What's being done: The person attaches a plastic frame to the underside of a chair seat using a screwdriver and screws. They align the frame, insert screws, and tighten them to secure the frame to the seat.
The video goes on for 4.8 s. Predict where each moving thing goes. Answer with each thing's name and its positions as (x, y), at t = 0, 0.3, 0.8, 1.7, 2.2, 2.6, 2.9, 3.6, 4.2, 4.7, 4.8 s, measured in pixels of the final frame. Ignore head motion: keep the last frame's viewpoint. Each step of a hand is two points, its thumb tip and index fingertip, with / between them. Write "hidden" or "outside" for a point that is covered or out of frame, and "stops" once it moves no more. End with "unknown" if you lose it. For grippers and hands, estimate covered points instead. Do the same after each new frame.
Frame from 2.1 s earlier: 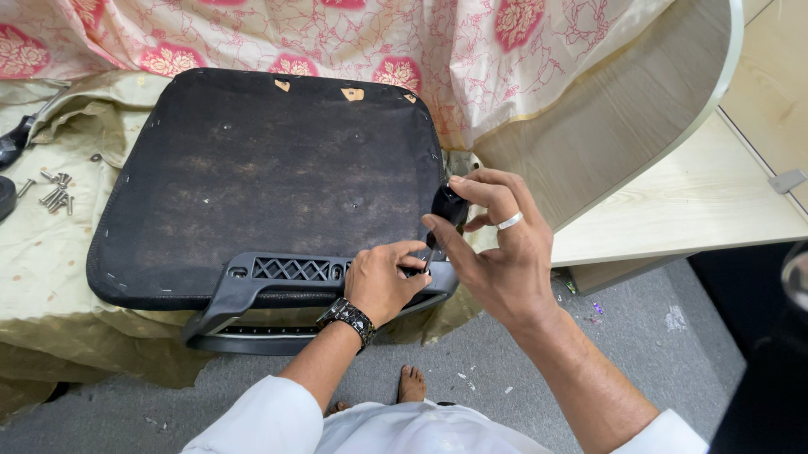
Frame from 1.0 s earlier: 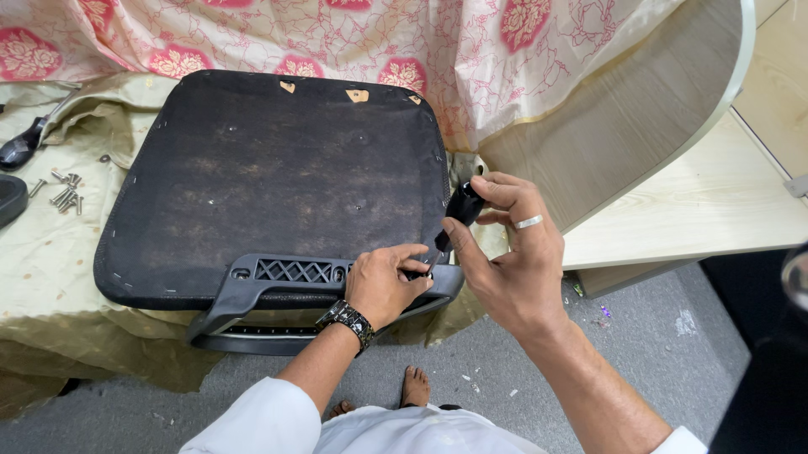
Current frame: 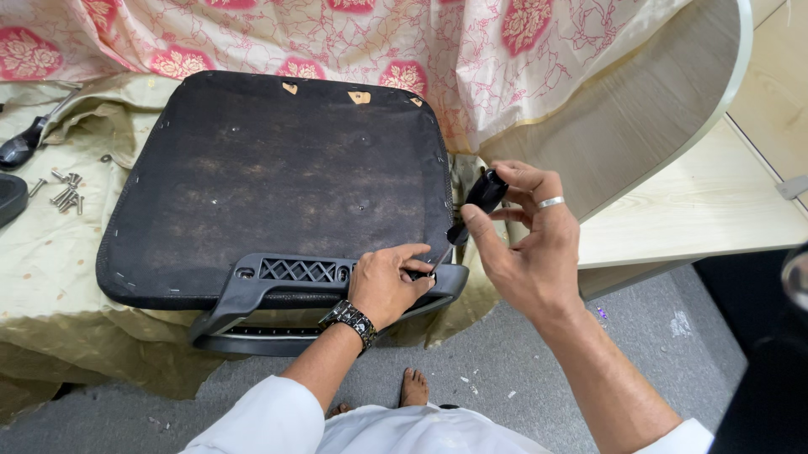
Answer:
black-handled screwdriver: (476, 207) (469, 209) (468, 212) (464, 213) (464, 213) (459, 215) (464, 217) stops
right hand: (466, 211)/(499, 177) (464, 211)/(491, 180) (462, 213)/(495, 184) (453, 214)/(485, 188) (458, 220)/(483, 189) (451, 219)/(480, 189) (458, 219)/(486, 192) (451, 219)/(483, 191) (456, 216)/(486, 190) stops

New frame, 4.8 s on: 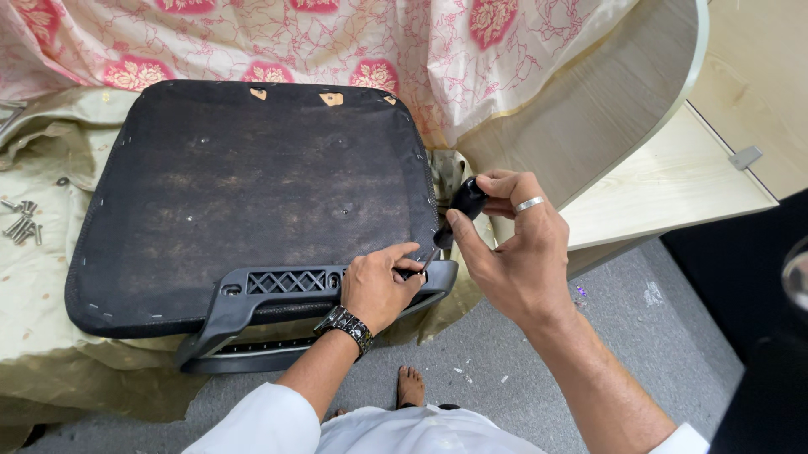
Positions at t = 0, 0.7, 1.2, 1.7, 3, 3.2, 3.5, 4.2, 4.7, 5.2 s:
black-handled screwdriver: (461, 209) (455, 206) (456, 210) (453, 209) (471, 216) (475, 221) (481, 224) (475, 223) (480, 217) (482, 211)
left hand: (420, 279)/(415, 246) (416, 282)/(415, 240) (413, 281)/(412, 239) (415, 280)/(412, 239) (432, 282)/(420, 242) (432, 279)/(419, 242) (433, 279)/(420, 241) (437, 280)/(423, 242) (439, 276)/(426, 239) (453, 278)/(425, 239)
right hand: (455, 214)/(484, 187) (449, 214)/(481, 187) (449, 220)/(482, 191) (446, 217)/(478, 192) (462, 225)/(491, 201) (464, 227)/(498, 203) (470, 225)/(502, 204) (465, 232)/(492, 200) (468, 229)/(492, 200) (482, 225)/(494, 188)

